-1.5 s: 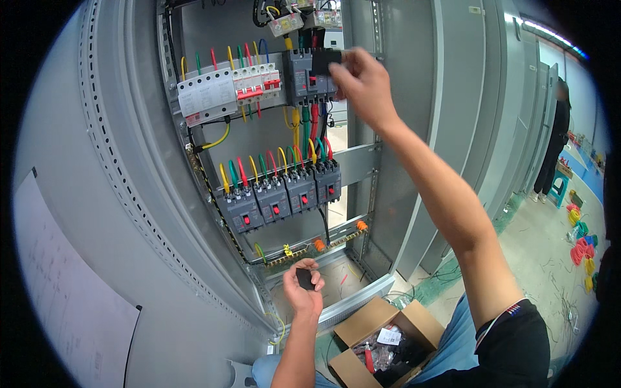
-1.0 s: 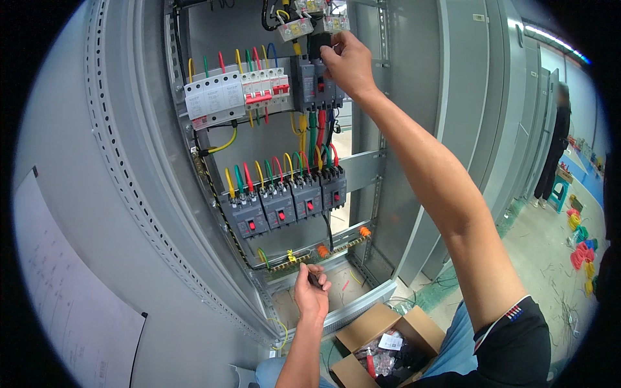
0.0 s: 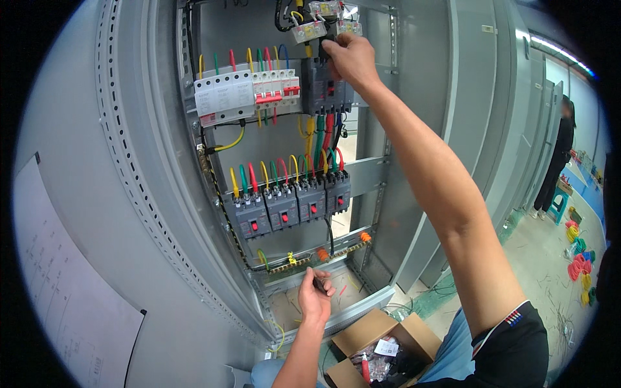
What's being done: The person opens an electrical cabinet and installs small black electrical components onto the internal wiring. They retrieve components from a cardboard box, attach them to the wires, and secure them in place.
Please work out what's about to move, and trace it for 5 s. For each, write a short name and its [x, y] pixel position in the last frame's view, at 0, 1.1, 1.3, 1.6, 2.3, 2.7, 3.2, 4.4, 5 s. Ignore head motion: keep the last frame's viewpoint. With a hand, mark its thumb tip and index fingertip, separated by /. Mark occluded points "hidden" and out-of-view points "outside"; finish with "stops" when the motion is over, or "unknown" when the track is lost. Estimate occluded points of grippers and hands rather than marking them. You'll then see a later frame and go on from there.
black insulating plate: [324, 50] [309, 50] [305, 50] [305, 50] [319, 50] stops
black insulating plate: [319, 285] [324, 279] [320, 281] [318, 282] [322, 287] [327, 287] [350, 291] [382, 304] [367, 299]
left hand: [307, 269]/[319, 276] [313, 263]/[325, 269] [309, 264]/[321, 270] [307, 267]/[319, 272] [310, 270]/[323, 276] [315, 271]/[328, 278] [332, 276]/[343, 280] [371, 303]/[374, 309] [363, 300]/[363, 304]
right hand: [328, 46]/[331, 46] outside [352, 1]/outside outside [322, 58]/[341, 59] [316, 60]/[334, 65] [360, 303]/[361, 291] [395, 302]/[388, 293] [368, 320]/[372, 288]

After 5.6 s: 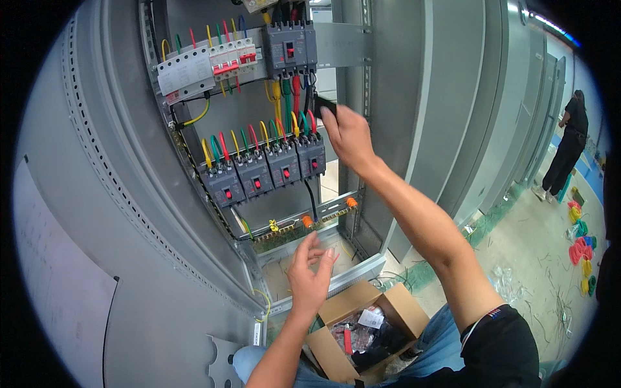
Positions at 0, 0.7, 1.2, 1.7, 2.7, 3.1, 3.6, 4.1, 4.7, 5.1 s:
black insulating plate: [324, 107] [316, 83] [310, 87] [312, 81] [303, 85] [303, 85] [303, 85] [304, 83] hidden hidden
left hand: [331, 252]/[316, 234] [335, 255]/[320, 235] [335, 258]/[320, 237] [342, 259]/[328, 236] [348, 262]/[333, 239] [348, 264]/[334, 240] [353, 264]/[340, 242] [357, 267]/[345, 245] [332, 263]/[321, 243] [346, 257]/[335, 241]
right hand: [325, 111]/[331, 119] [315, 85]/[322, 93] [306, 79]/[326, 87] [310, 77]/[320, 81] [339, 25]/[349, 9] [321, 27]/[337, 10] [314, 53]/[334, 34] [311, 72]/[314, 66] [328, 167]/[326, 168] [397, 335]/[395, 333]

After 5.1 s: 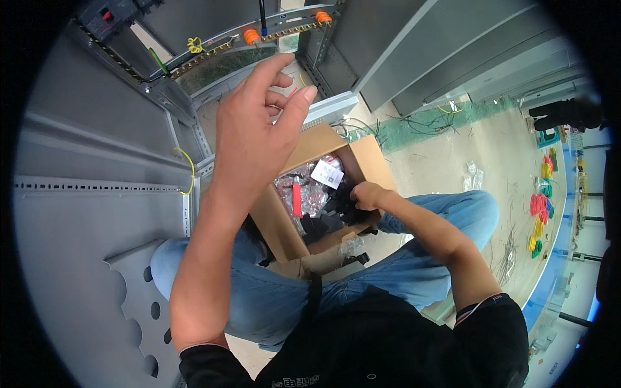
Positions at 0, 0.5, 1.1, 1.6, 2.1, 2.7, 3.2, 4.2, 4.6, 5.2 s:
black insulating plate: hidden hidden hidden hidden hidden [334, 127] [321, 129] [269, 3] [230, 68] hidden
stack of black insulating plates: hidden hidden [309, 222] [316, 164] [300, 171] [292, 178] [274, 154] [214, 114] [204, 109] [208, 86]
left hand: [310, 94]/[292, 62] [314, 114]/[303, 78] [313, 119]/[299, 82] [314, 128]/[278, 104] [294, 126]/[317, 141] [312, 133]/[309, 139] [304, 136]/[303, 119] [238, 78]/[229, 51] [234, 88]/[234, 58] [231, 64]/[230, 52]
right hand: [359, 206]/[357, 202] [328, 224]/[327, 212] [314, 228]/[314, 219] [320, 172]/[332, 164] [308, 196]/[311, 171] [353, 126]/[357, 124] [346, 128]/[328, 154] [281, 26]/[284, 51] [271, 38]/[249, 64] unknown

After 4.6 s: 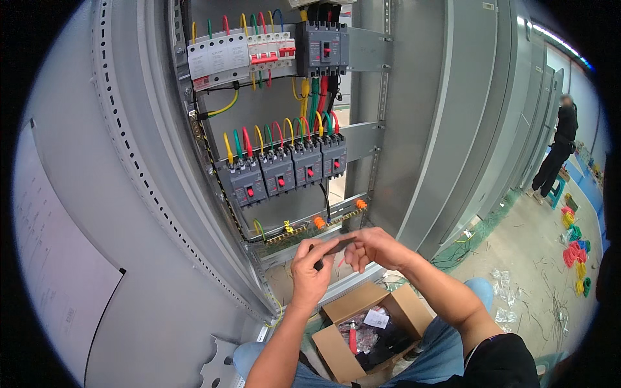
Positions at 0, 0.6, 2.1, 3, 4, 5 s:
black insulating plate: [339, 246] [347, 97] [323, 85] stops
stack of black insulating plates: [318, 265] [311, 253] [330, 253] [315, 258] [313, 265] [314, 264]
left hand: [332, 256]/[335, 241] [326, 243]/[321, 235] [346, 244]/[341, 235] [330, 248]/[327, 240] [304, 238]/[315, 237] [311, 237]/[314, 251]
right hand: [354, 233]/[343, 244] [347, 92]/[356, 96] [329, 32]/[356, 17] [342, 62]/[363, 47] [324, 273]/[318, 237] [346, 248]/[331, 228]

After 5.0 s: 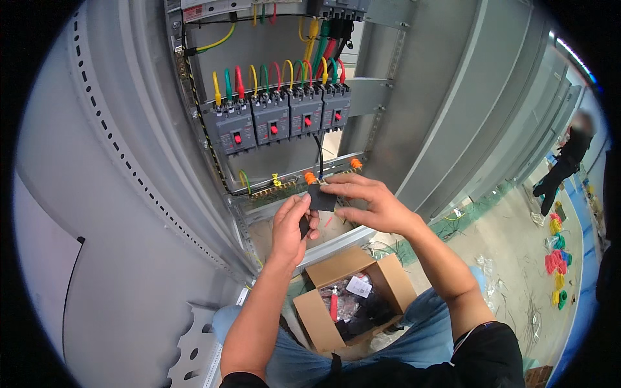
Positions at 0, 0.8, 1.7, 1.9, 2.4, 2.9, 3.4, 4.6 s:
black insulating plate: [322, 198] [347, 32] [327, 27] stops
stack of black insulating plates: [304, 226] [301, 218] [307, 218] [307, 218] [314, 219] [309, 221] [309, 221] [331, 235]
left hand: [303, 195]/[305, 210] [288, 192]/[309, 190] [290, 190]/[315, 194] [289, 190]/[315, 195] [298, 192]/[324, 197] [293, 195]/[318, 199] [292, 193]/[318, 197] [320, 214]/[344, 223]
right hand: [341, 211]/[328, 186] [350, 35]/[360, 37] [366, 10]/[377, 9] outside outside [353, 39]/[368, 35] [336, 23]/[346, 30] [350, 242]/[342, 236]

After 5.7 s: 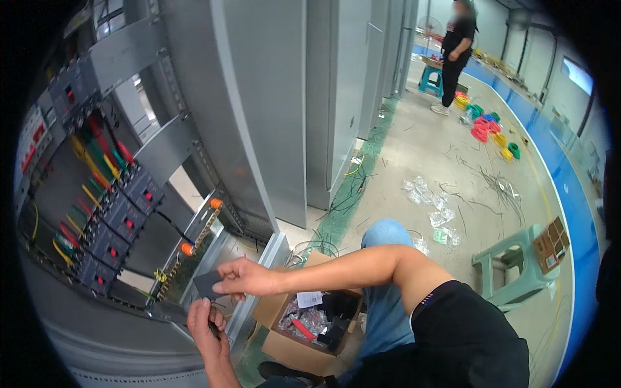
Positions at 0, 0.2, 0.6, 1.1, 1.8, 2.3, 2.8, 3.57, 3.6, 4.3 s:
black insulating plate: [208, 285] [215, 282] [231, 284] [230, 280] [149, 159] [145, 161] [142, 162] [111, 179] [111, 179] [140, 153]
stack of black insulating plates: [213, 329] [218, 325] [227, 324] [231, 322] [215, 320] [217, 320] [219, 320] [217, 319] stops
left hand: [203, 301]/[206, 308] [208, 297]/[211, 305] [219, 297]/[222, 303] [221, 295]/[224, 294] [195, 293]/[204, 291] [198, 291]/[206, 290] [200, 292]/[207, 290] [199, 291]/[207, 290] [199, 291]/[208, 291] [198, 287]/[207, 286]
right hand: [215, 289]/[221, 291] [224, 291]/[226, 296] [237, 294]/[250, 297] [234, 294]/[244, 297] [151, 169]/[165, 168] [148, 170]/[159, 168] [146, 169]/[156, 165] [113, 145]/[135, 96] [111, 144]/[134, 95] [135, 159]/[142, 151]

